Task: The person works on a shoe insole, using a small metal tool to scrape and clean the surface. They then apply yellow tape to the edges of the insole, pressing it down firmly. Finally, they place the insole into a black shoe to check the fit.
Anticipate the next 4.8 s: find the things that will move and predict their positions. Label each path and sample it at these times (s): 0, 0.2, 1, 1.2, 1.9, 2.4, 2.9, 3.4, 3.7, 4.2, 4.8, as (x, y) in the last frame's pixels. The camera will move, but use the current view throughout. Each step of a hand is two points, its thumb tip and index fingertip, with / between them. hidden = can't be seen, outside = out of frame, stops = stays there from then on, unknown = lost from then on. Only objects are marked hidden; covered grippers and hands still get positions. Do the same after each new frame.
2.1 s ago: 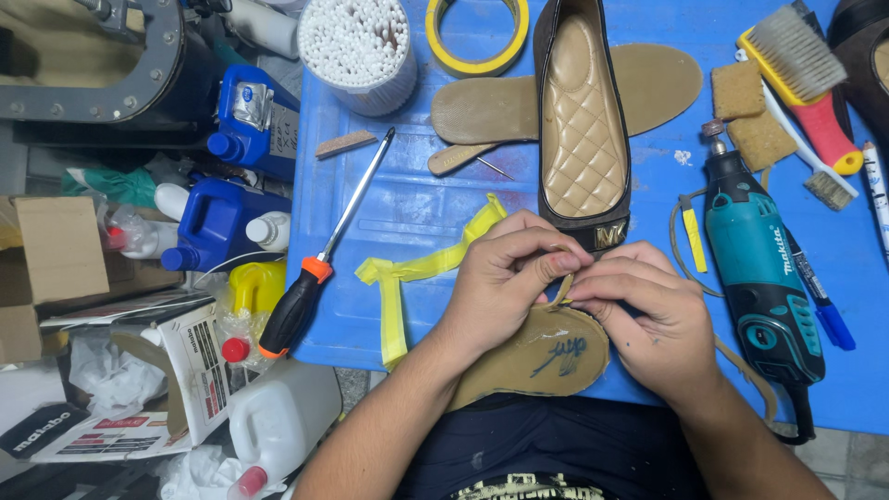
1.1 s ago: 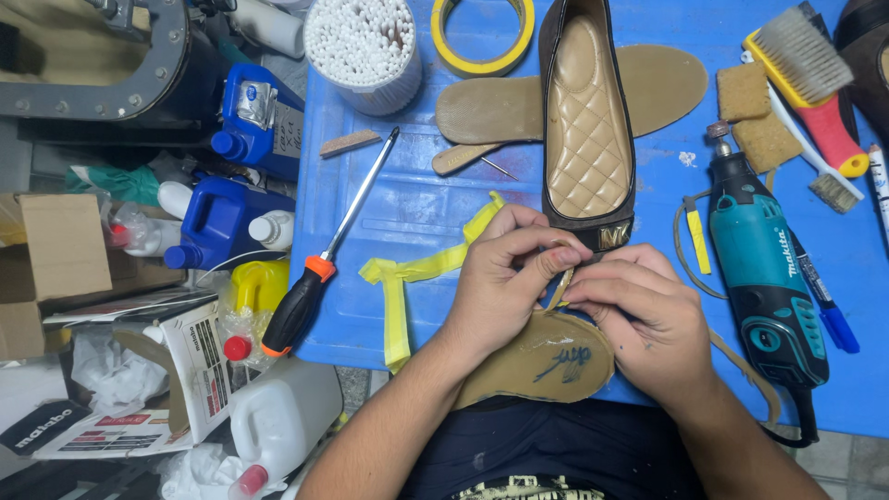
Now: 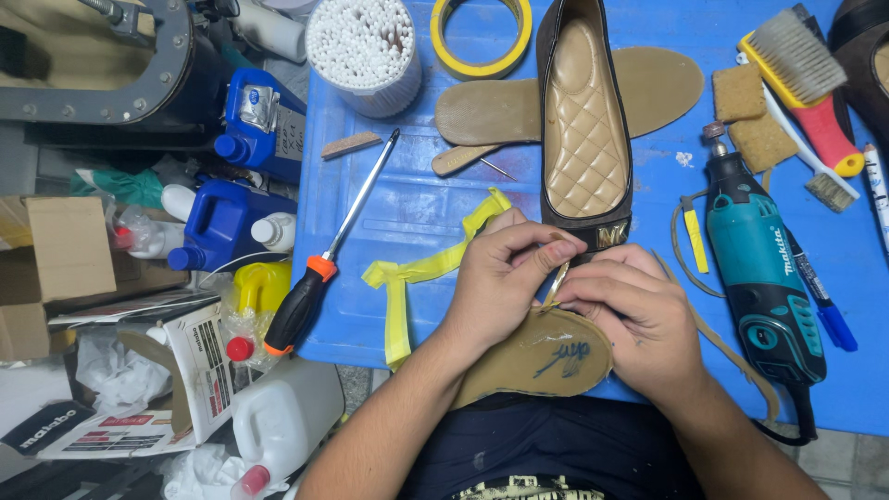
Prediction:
tan sole with marker writing: (518, 358) (518, 359) (518, 342) (512, 343) (526, 324) (637, 264) (604, 264) (558, 309) (531, 301) (533, 312) (609, 225)
teal Makita rotary tool: (756, 264) (756, 264) (756, 264) (756, 264) (756, 264) (762, 256) (768, 247) (776, 237) outside (801, 264) outside
thin tan rubber trimming: (558, 279) (559, 278) (546, 261) (542, 267) (502, 153) (489, 211) (475, 271) stops
small blade with yellow handle: (554, 306) (575, 290) (658, 230) stops
left hand: (570, 250)/(576, 245) (567, 245)/(574, 242) (539, 226)/(553, 227) (536, 230)/(551, 233) (458, 171)/(475, 162) (514, 324)/(509, 286) (594, 256)/(589, 213) (553, 302)/(562, 241) (526, 293)/(538, 245) (545, 357)/(554, 270) (574, 212)/(583, 174)
right hand: (574, 305)/(566, 290) (577, 297)/(569, 285) (657, 248)/(676, 221) (580, 289)/(584, 265) (625, 275)/(600, 270) (767, 155)/(757, 148) (740, 159)/(730, 145) (714, 248)/(794, 176) (830, 232)/(821, 176) (719, 234)/(805, 163) (617, 271)/(612, 208)

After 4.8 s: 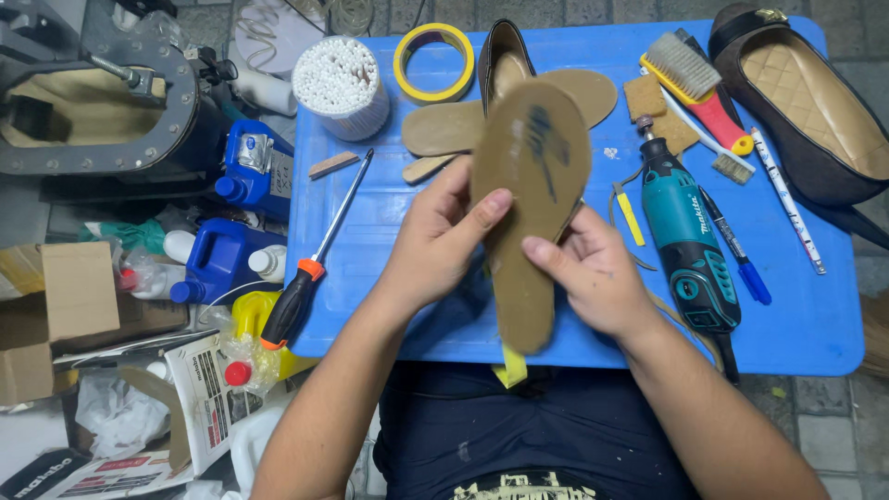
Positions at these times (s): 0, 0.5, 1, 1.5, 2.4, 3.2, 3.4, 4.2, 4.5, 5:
tan sole with marker writing: (528, 208) (686, 199) (659, 186) (622, 243) (630, 213) (568, 200) (574, 204) (536, 202) (528, 198) (457, 144)
dark brown flat shoe with gold buckle: (506, 62) (519, 136) (506, 115) (495, 131) (521, 180) (525, 201) (526, 193) (506, 206) (502, 211) (447, 194)
left hand: (496, 197)/(500, 169) (495, 201)/(513, 189) (495, 94)/(489, 97) (527, 69)/(508, 49) (495, 203)/(534, 133) (549, 195)/(540, 84) (549, 208)/(541, 95) (538, 189)/(519, 85) (529, 165)/(496, 71) (380, 91)/(370, 32)
right hand: (542, 246)/(532, 199) (706, 211)/(662, 141) (768, 172)/(642, 122) (712, 190)/(603, 175) (706, 178)/(618, 153) (577, 221)/(589, 117) (573, 236)/(595, 127) (538, 229)/(547, 123) (539, 187)/(523, 101) (532, 276)/(523, 199)

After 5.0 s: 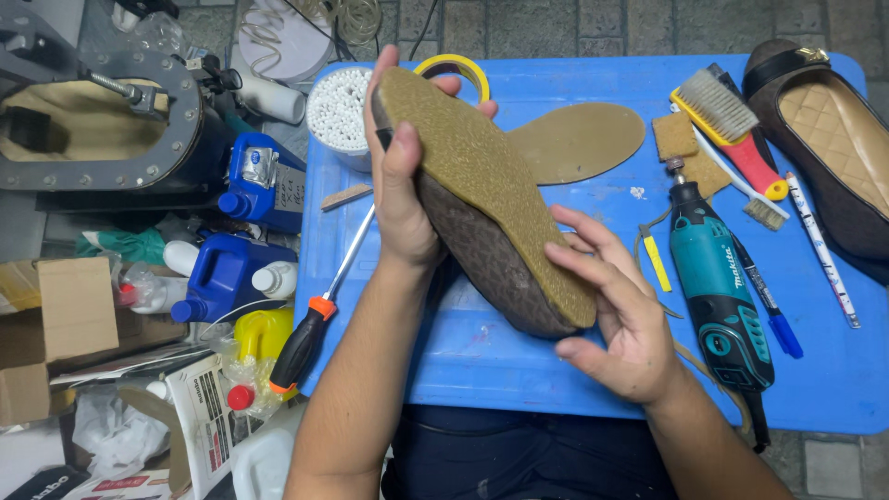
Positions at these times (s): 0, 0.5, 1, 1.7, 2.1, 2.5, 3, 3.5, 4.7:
tan sole with marker writing: (483, 187) (465, 178) (500, 197) (589, 253) (590, 247) (592, 247) (588, 244) (573, 251) (495, 202)
dark brown flat shoe with gold buckle: (472, 243) (464, 234) (494, 254) (544, 265) (547, 260) (550, 261) (547, 261) (545, 267) (482, 254)
left hand: (405, 132)/(393, 59) (348, 140)/(342, 70) (442, 164)/(400, 77) (592, 307)/(554, 149) (598, 311)/(544, 154) (588, 307)/(541, 149) (592, 284)/(541, 142) (535, 249)/(540, 122) (441, 171)/(408, 74)
right hand: (559, 331)/(551, 246) (560, 316)/(577, 238) (552, 322)/(575, 258) (568, 317)/(578, 190) (589, 324)/(582, 191) (579, 308)/(572, 175) (583, 300)/(567, 171) (583, 231)/(554, 161) (518, 319)/(545, 233)

